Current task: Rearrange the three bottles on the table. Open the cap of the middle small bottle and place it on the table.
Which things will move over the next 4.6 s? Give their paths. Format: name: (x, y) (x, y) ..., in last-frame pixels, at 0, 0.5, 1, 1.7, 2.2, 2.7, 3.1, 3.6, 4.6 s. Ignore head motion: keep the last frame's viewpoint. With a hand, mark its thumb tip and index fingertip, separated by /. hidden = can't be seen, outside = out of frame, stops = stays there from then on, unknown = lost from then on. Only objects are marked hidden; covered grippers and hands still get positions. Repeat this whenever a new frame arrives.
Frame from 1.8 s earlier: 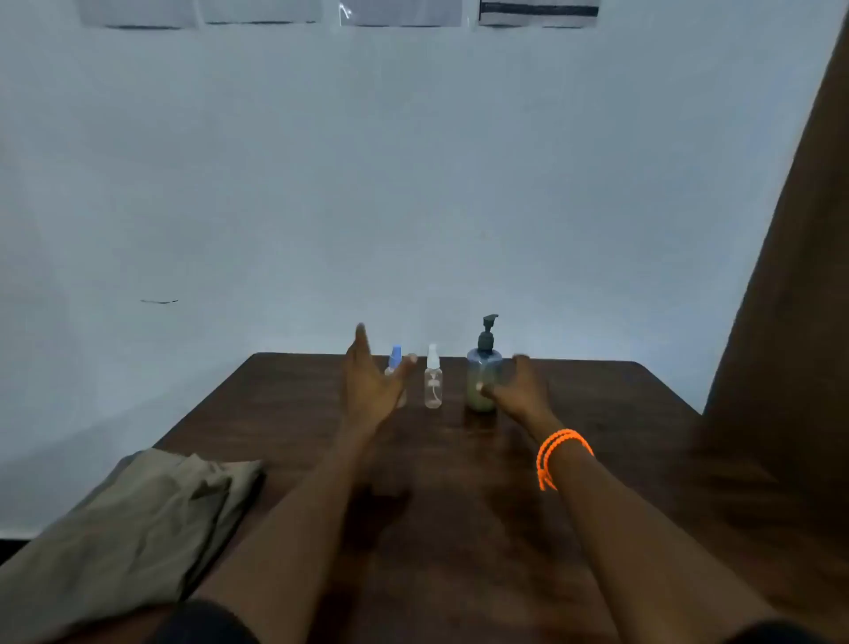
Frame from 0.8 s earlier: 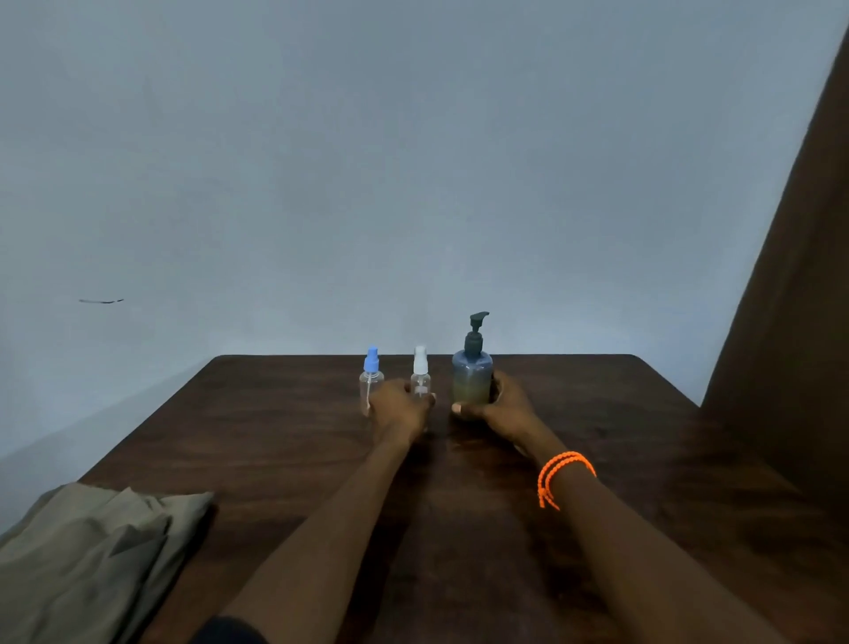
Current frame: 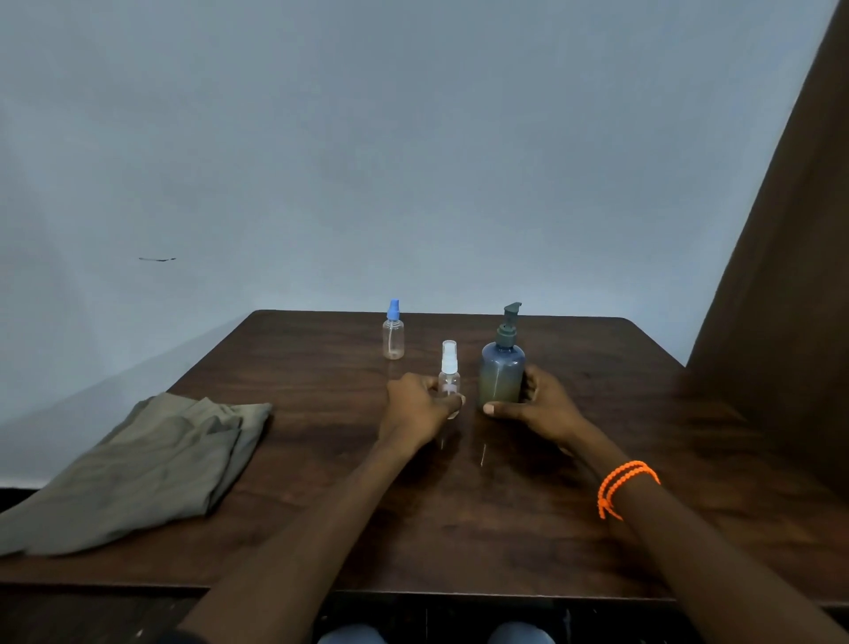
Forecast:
small clear spray bottle with blue cap: (394, 333) (394, 333) (397, 331) (394, 373) (386, 378) stops
slim small clear bottle: (450, 394) (447, 394) (447, 394) (447, 394) (447, 394) (447, 394) (456, 395) (467, 395) (455, 378)
white spray cap with tube: (450, 357) (449, 357) (449, 357) (449, 357) (449, 357) (449, 357) (451, 351) (458, 350) (569, 427)
large blue-green pump bottle: (503, 370) (502, 368) (500, 360) (501, 367) (504, 371) (515, 355) (503, 348) stops
left hand: (463, 397)/(450, 386) (411, 395)/(395, 351) (409, 352)/(384, 317) (392, 385)/(392, 362) (398, 401)/(367, 354) (530, 367)/(504, 319) (477, 386)/(446, 349) (473, 388)/(467, 391) (462, 369)/(459, 386)
right hand: (485, 413)/(496, 373) (484, 419)/(500, 365) (488, 412)/(505, 361) (488, 414)/(502, 375) (488, 411)/(504, 364) (493, 298)/(530, 292) (430, 337)/(437, 328) (457, 362)/(447, 349) (506, 277)/(529, 315)

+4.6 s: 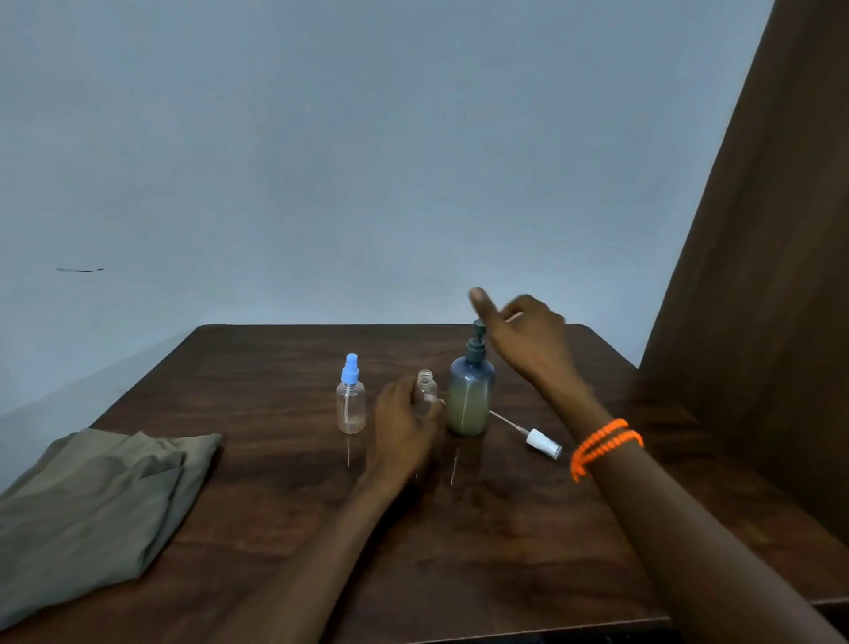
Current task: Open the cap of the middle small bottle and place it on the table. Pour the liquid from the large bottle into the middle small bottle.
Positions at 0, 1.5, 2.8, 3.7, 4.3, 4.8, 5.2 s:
slim small clear bottle: (424, 397) (483, 347) (484, 352) (491, 349) (484, 355) stops
left hand: (432, 387)/(429, 405) (491, 351)/(480, 316) (499, 354)/(491, 333) (483, 342)/(494, 331) (420, 327)/(472, 330) (404, 334)/(468, 332) (406, 338)/(467, 334)
right hand: (476, 291)/(499, 329) (494, 259)/(494, 294) (492, 321)/(494, 333) (493, 314)/(493, 328) stops

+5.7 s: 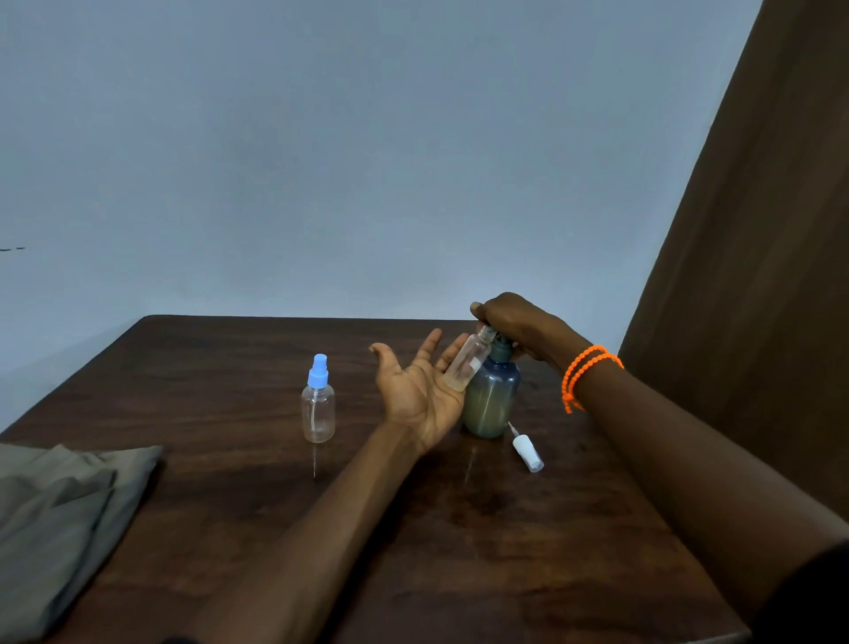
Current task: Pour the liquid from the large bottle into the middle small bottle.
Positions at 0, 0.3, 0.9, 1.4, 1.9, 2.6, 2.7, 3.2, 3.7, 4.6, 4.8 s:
left hand: (380, 338)/(447, 333) (379, 338)/(447, 333) (380, 338)/(448, 333) (378, 334)/(445, 327) (377, 332)/(446, 325) (371, 330)/(435, 320) stops

